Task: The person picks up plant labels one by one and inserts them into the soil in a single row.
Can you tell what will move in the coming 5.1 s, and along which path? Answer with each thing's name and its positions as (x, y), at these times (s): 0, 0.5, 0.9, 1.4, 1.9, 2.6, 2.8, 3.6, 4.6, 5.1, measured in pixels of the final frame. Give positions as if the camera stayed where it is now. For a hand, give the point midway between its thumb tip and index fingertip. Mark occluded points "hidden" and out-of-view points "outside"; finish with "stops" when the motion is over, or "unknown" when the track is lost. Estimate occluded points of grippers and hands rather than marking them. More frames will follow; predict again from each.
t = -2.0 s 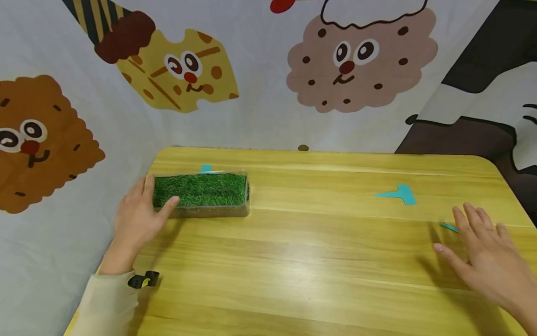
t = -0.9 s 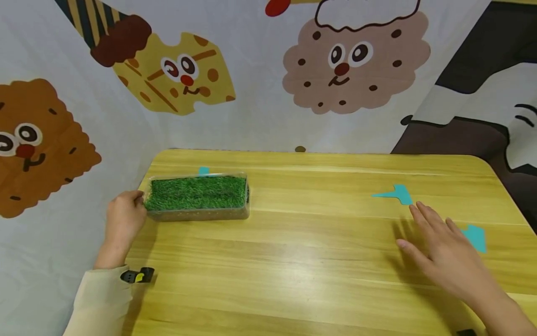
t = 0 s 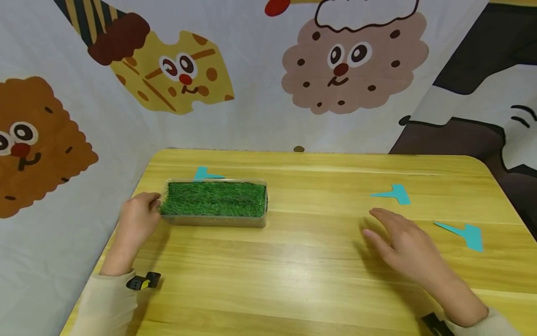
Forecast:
clear tray with artificial grass: (214, 203) (231, 206) (243, 209) (258, 212) (271, 213) (286, 220) (293, 223) (312, 232) (318, 237) (318, 236)
left hand: (159, 200) (176, 203) (188, 204) (203, 204) (216, 206) (230, 212) (235, 216) (254, 229) (258, 233) (258, 233)
right hand: (370, 223) (350, 228) (341, 228) (330, 224) (328, 217) (344, 224) (351, 227) (373, 234) (381, 239) (381, 239)

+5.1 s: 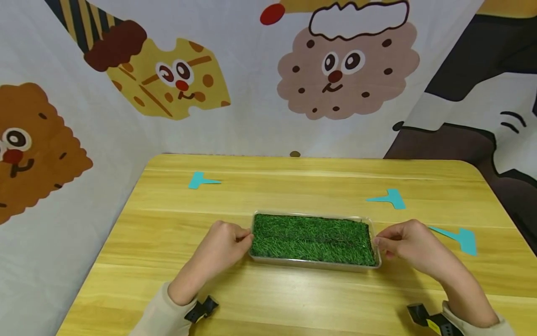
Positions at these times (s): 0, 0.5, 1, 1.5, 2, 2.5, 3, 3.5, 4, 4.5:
teal T-shaped plant label: (200, 180) (200, 180) (200, 180) (200, 180) (200, 180) (201, 180) (203, 180) (201, 178) (201, 174) (198, 160)
left hand: (254, 239) (254, 239) (249, 229) (219, 182) (205, 172) (196, 174) (200, 183) (201, 183) (195, 170) (191, 158)

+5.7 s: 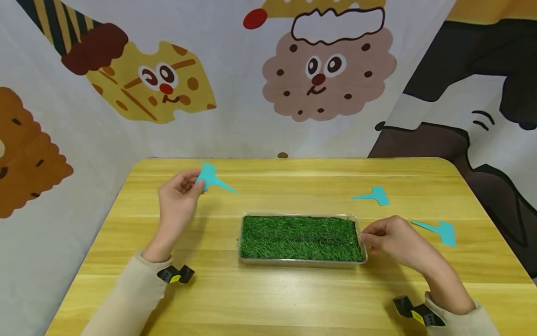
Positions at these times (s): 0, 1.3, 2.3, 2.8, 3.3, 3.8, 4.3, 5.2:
teal T-shaped plant label: (211, 178) (252, 212) (259, 223) (264, 230) stops
left hand: (203, 177) (244, 209) (252, 221) (258, 228) (260, 231) (261, 229) (244, 215) (244, 242)

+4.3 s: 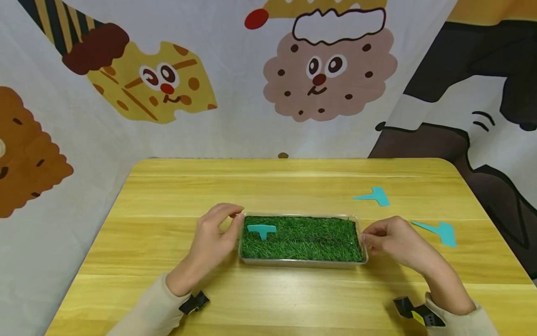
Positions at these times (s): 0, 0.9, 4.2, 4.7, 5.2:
teal T-shaped plant label: (442, 233) (442, 233) hidden (447, 209) (450, 191)
left hand: (245, 215) (245, 242) stops

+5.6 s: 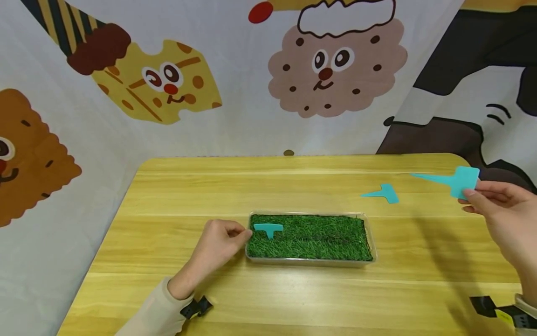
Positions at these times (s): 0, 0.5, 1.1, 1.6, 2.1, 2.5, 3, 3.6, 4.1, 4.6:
teal T-shaped plant label: (457, 182) (433, 183) (392, 189) (365, 199) (344, 210) (331, 217) (321, 224) (315, 226) (313, 229) (309, 230)
right hand: (472, 188) (450, 190) (410, 198) (385, 205) (361, 216) (349, 222) (336, 222) (329, 225) (322, 225) (319, 229)

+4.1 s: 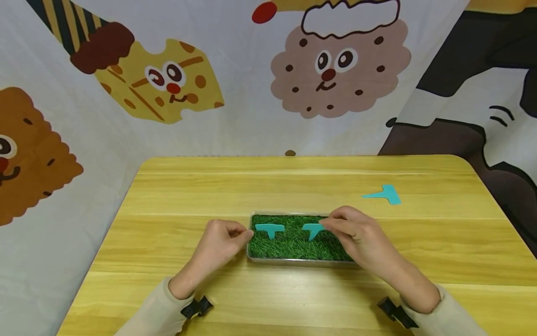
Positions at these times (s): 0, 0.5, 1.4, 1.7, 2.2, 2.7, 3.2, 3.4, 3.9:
right hand: (324, 226) (321, 230) (319, 230) (323, 225) (352, 193) (377, 170) (382, 172) (386, 174) (390, 191)

